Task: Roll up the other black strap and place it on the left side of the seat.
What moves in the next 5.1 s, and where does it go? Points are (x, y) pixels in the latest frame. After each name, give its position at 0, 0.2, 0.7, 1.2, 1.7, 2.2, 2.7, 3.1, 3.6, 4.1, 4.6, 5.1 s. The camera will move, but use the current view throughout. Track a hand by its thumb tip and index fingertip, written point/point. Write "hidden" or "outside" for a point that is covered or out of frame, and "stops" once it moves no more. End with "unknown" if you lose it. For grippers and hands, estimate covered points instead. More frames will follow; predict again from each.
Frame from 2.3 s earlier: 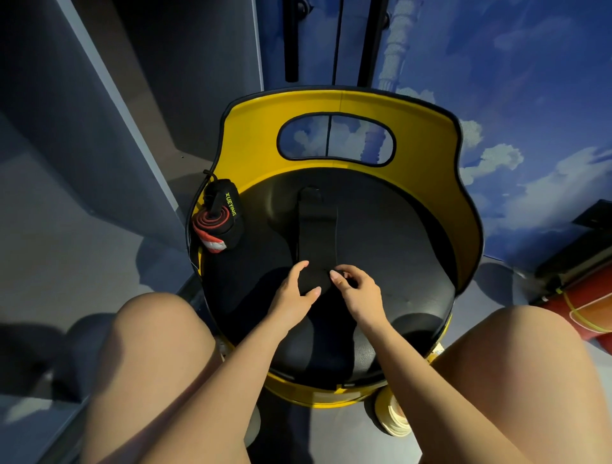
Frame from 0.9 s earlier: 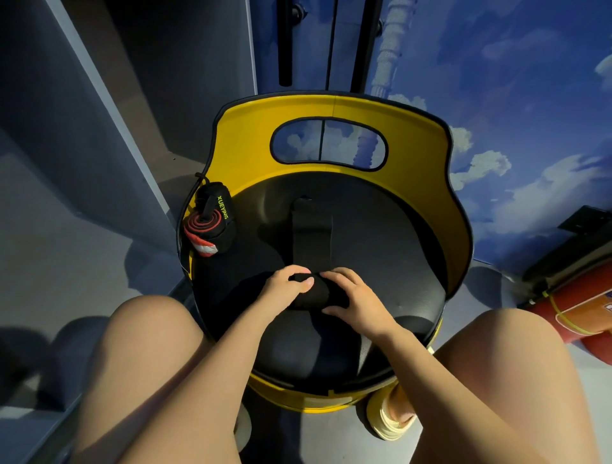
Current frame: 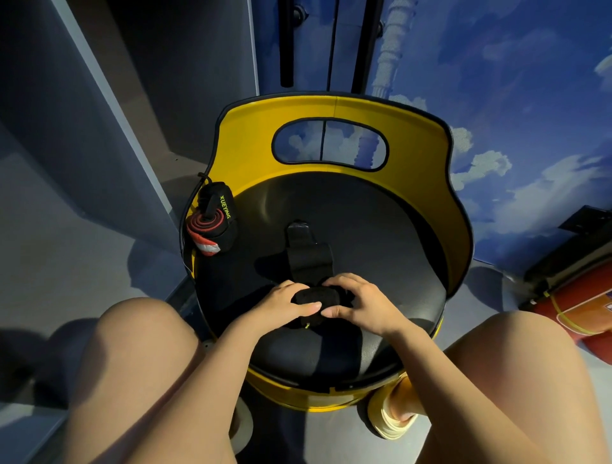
black strap with yellow label: (316, 295) (316, 289) (312, 288) (311, 280) (314, 281) (318, 287) (317, 283) (311, 271) (314, 255) (311, 232) (315, 221) (308, 214)
left hand: (320, 300)/(313, 286) (317, 292)/(315, 273) (317, 293)/(317, 280) (316, 286)/(316, 275) (311, 266)/(312, 265) (308, 262)/(306, 269) (318, 298)/(311, 268) (309, 260)/(300, 254) (316, 271)/(303, 231) (313, 237)/(304, 216) (311, 237)/(308, 193) (307, 230)/(298, 192)
right hand: (322, 313)/(321, 285) (319, 294)/(320, 280) (315, 241)/(322, 262) (317, 239)/(325, 234) (314, 250)/(315, 248) (323, 311)/(316, 268) (325, 299)/(313, 277) (316, 280)/(316, 256) (315, 246)/(315, 234) (314, 247)/(315, 217) (313, 201)/(318, 203) (303, 238)/(317, 199)

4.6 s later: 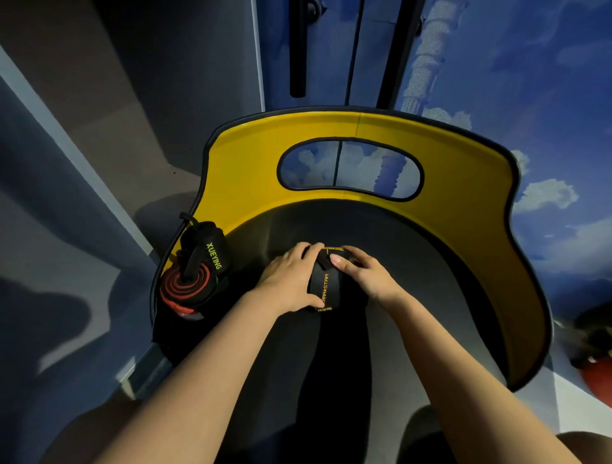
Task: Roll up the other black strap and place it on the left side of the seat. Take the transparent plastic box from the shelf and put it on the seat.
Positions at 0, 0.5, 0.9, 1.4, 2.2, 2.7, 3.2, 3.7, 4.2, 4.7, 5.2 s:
black strap with yellow label: (330, 277) (321, 267) (300, 264) (252, 259) (246, 266) stops
left hand: (324, 299)/(322, 238) (319, 289)/(307, 236) (295, 294)/(285, 234) (251, 289)/(231, 225) (241, 282)/(234, 228) (233, 288)/(223, 225) (170, 236)/(147, 148) unknown
right hand: (328, 256)/(333, 248) (314, 301)/(332, 244) (295, 303)/(306, 241) (252, 294)/(246, 231) (247, 296)/(245, 233) (252, 292)/(262, 224) (233, 233)/(245, 137) outside unknown

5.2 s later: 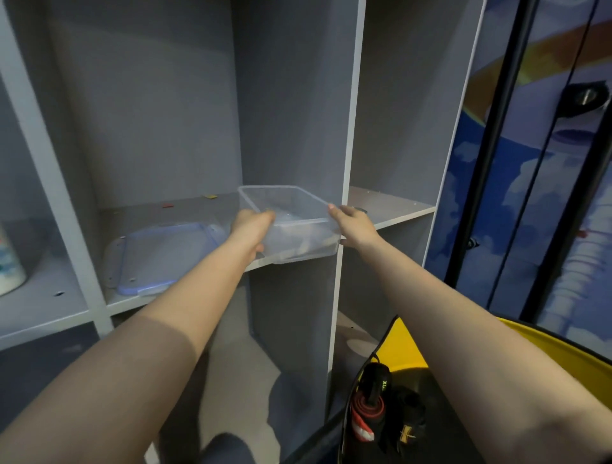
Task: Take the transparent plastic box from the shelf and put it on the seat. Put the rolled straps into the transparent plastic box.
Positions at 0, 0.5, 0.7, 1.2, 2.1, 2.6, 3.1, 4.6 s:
black strap with yellow label: (406, 419) (406, 419) (406, 419) (406, 419) (406, 419) (406, 419) (413, 419) (486, 420)
transparent plastic box: (290, 223) (359, 272) (399, 296) (501, 381) outside outside stops
left hand: (270, 216)/(270, 213) (334, 279)/(337, 252) (373, 294)/(359, 262) (453, 354)/(465, 343) outside/(473, 439) outside/(467, 448) (389, 405)/(412, 380) (477, 437)/(493, 385)
right hand: (328, 203)/(338, 207) (400, 271)/(392, 260) (442, 295)/(429, 285) (556, 376)/(548, 365) outside outside (425, 437)/(439, 404) (488, 448)/(498, 406)

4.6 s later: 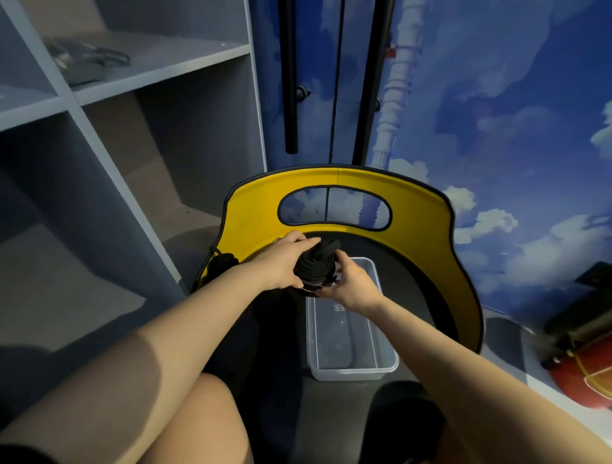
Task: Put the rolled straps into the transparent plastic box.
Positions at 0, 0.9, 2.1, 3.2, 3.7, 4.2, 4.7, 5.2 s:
black strap with yellow label: (317, 266) (344, 285) (338, 288) (342, 277) stops
rolled red and black strap: (213, 309) (213, 309) (213, 309) (217, 301) (238, 302) (241, 306) (268, 298) (321, 289)
left hand: (303, 286)/(316, 234) (339, 299)/(338, 258) (332, 302)/(324, 259) (228, 317)/(200, 301) (242, 319)/(218, 284) (243, 329)/(230, 296) (270, 322)/(260, 282) (323, 305)/(312, 269)
right hand: (311, 292)/(321, 252) (347, 300)/(349, 271) (335, 309)/(347, 262) (234, 325)/(234, 285) (247, 324)/(254, 301) (247, 330)/(254, 303) (269, 324)/(276, 285) (316, 314)/(327, 282)

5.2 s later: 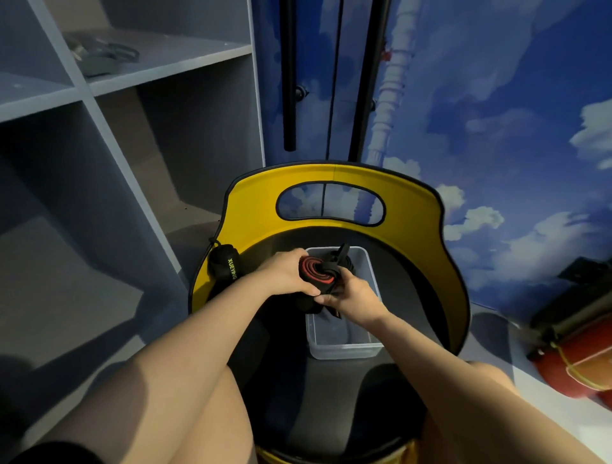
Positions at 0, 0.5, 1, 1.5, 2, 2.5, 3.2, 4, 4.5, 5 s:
rolled red and black strap: (318, 276) (347, 287) (346, 290) (347, 295) (337, 293) (341, 289) stops
black XUEYING pouch: (225, 263) (225, 263) (225, 263) (225, 263) (225, 263) (225, 264) (236, 263) (336, 300) (350, 314) (351, 312)
left hand: (320, 290)/(310, 257) (349, 303)/(337, 271) (344, 311)/(338, 274) (339, 313)/(338, 280) (322, 296)/(315, 263) (235, 281)/(215, 262) (227, 281)/(221, 267) (322, 284)/(316, 285) (352, 312)/(333, 305) (353, 312)/(338, 298)
right hand: (313, 299)/(324, 270) (348, 309)/(355, 288) (348, 311)/(366, 291) (346, 310)/(361, 290) (330, 300)/(345, 256) (246, 284)/(258, 251) (234, 274)/(246, 254) (332, 301)/(340, 286) (351, 321)/(358, 293) (352, 318)/(360, 289)

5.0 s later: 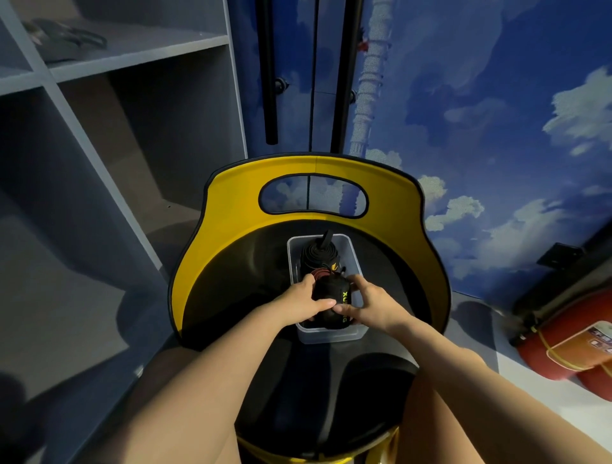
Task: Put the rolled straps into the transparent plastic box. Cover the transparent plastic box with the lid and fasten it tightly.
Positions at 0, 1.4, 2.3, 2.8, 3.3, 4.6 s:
black XUEYING pouch: (332, 299) (325, 310) (297, 332) stops
clear lid with blue rim: hidden hidden outside outside outside (94, 74)
left hand: (334, 300)/(320, 287) (318, 297)/(313, 265) (102, 186)/(81, 126) outside outside outside
right hand: (333, 306)/(342, 278) (334, 303)/(340, 281) (132, 180)/(129, 103) outside outside (131, 36)/(147, 8)

